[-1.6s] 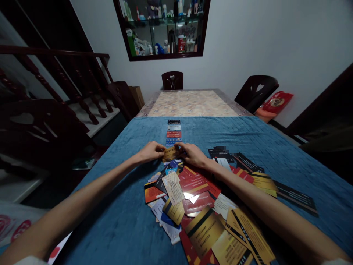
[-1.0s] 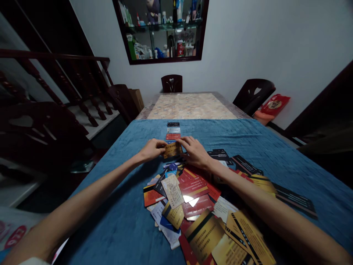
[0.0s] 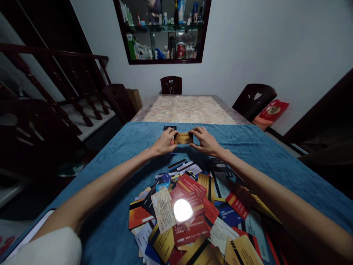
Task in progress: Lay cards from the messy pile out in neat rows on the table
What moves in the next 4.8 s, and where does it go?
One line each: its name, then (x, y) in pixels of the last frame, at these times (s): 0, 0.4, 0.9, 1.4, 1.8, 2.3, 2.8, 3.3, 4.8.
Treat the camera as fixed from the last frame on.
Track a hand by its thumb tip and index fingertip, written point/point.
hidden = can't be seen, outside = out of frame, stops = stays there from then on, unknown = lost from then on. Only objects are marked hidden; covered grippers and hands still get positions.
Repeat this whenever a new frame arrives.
gold card: (184, 138) (187, 134) (187, 132) (186, 133) (187, 133) (188, 134) (190, 133) (189, 136) (189, 136)
left hand: (176, 146)/(180, 135) (180, 141)/(182, 133) (180, 139)/(181, 133) (180, 138)/(181, 134) (180, 138)/(182, 135) (180, 138)/(183, 136) (180, 137)/(183, 137) (180, 137)/(186, 133) (190, 223)/(180, 208)
right hand: (191, 144)/(187, 134) (192, 140)/(189, 132) (191, 137)/(189, 131) (190, 138)/(189, 133) (190, 138)/(189, 133) (191, 138)/(191, 133) (210, 136)/(209, 132) (230, 136)/(233, 131) (196, 223)/(191, 202)

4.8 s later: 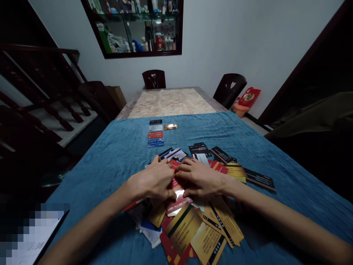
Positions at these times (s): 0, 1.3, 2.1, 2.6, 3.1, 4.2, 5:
red card: (176, 184) (178, 171) (179, 166) (179, 159) (180, 154) (172, 115) (170, 119)
left hand: (176, 197)/(168, 188) (171, 182)/(172, 182) (167, 169)/(176, 169) (167, 158)/(172, 160) (168, 154)/(176, 150) (166, 120)/(169, 111) (167, 123)/(167, 121)
right hand: (182, 196)/(177, 182) (189, 175)/(182, 178) (191, 168)/(182, 168) (185, 164)/(179, 153) (186, 160)/(183, 150) (178, 120)/(174, 111) (175, 121)/(174, 120)

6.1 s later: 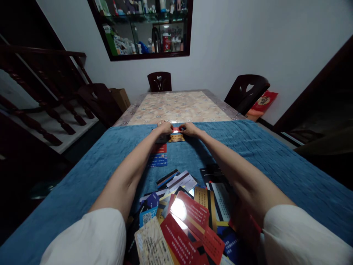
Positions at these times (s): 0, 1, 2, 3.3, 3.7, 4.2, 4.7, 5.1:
pale lavender card: (184, 183) (184, 183) (180, 183) (206, 167) (217, 171) (217, 227) (220, 232) (225, 234)
lavender card with dark stripe: hidden hidden hidden (185, 189) (197, 199) outside stops
left hand: (171, 132)/(173, 133) (172, 160)/(174, 158) (182, 189)/(173, 185) (203, 156)/(197, 155) (215, 157)/(211, 156) (206, 197)/(206, 202) (213, 256)/(212, 226) (218, 252)/(216, 227)
right hand: (181, 131)/(178, 130) (179, 162)/(174, 161) (183, 188)/(182, 175) (205, 160)/(203, 151) (219, 160)/(215, 151) (225, 197)/(232, 205) (231, 249)/(212, 215) (245, 252)/(218, 220)

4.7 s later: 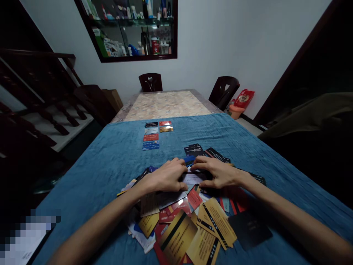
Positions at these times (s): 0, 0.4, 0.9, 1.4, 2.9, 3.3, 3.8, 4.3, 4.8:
pale lavender card: (192, 179) (195, 179) (195, 169) (192, 163) (180, 156) (178, 151) (177, 148) (173, 147) (164, 137)
left hand: (187, 190)/(188, 177) (191, 187)/(191, 178) (187, 170)/(187, 176) (181, 162)/(183, 168) (176, 151)/(177, 151) (174, 149)/(173, 148) (170, 151)/(170, 140) (168, 152)/(171, 139) (159, 144)/(163, 135)
right hand: (199, 186)/(189, 172) (206, 186)/(193, 174) (205, 171)/(196, 171) (201, 165)/(200, 167) (182, 153)/(178, 145) (178, 161)/(182, 146) (183, 155)/(182, 144) (183, 151)/(180, 141) (173, 143)/(170, 134)

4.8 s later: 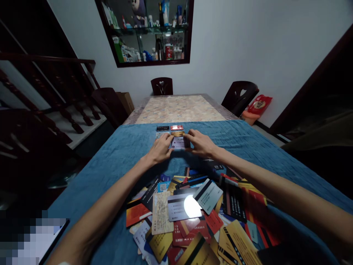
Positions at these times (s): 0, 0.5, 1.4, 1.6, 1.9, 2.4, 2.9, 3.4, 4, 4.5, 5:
pale lavender card: (180, 143) (166, 133) stops
left hand: (172, 149)/(176, 140) (162, 139)/(164, 134) (158, 138)/(159, 136) (157, 138)/(158, 138) (157, 138)/(157, 138) (158, 138)/(159, 136) (159, 135)/(160, 133) (181, 142)/(182, 139) (199, 159)/(200, 155) (202, 162)/(201, 158) (201, 156)/(201, 155)
right hand: (187, 149)/(184, 139) (175, 138)/(172, 132) (170, 137)/(168, 135) (169, 137)/(168, 136) (170, 137)/(167, 135) (170, 137)/(168, 136) (178, 134)/(175, 130) (200, 141)/(196, 139) (210, 162)/(204, 154) (215, 167)/(204, 158) (216, 156)/(205, 153)

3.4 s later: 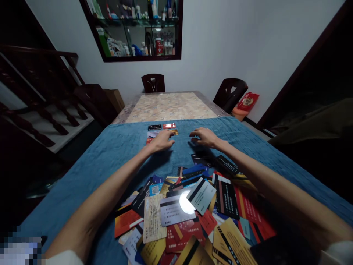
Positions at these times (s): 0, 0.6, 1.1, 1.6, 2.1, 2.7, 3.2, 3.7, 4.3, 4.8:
black card with white text: (201, 158) (197, 155) (198, 156) (200, 154) (194, 153) (192, 154) (191, 156) (191, 153) (193, 150) (191, 149)
left hand: (173, 141)/(174, 138) (192, 158)/(193, 154) (195, 161)/(194, 157) (194, 155)/(194, 154) (188, 151)/(190, 147) (186, 155)/(187, 157) (186, 153)/(186, 157) (190, 158)/(188, 159) (183, 153)/(184, 155) (180, 150)/(184, 151)
right hand: (192, 139)/(189, 137) (203, 161)/(197, 153) (208, 165)/(197, 156) (209, 155)/(198, 152) (200, 161)/(194, 148) (203, 154)/(196, 155) (203, 155)/(196, 156) (202, 155)/(194, 151) (200, 154)/(195, 141) (200, 154)/(195, 142)

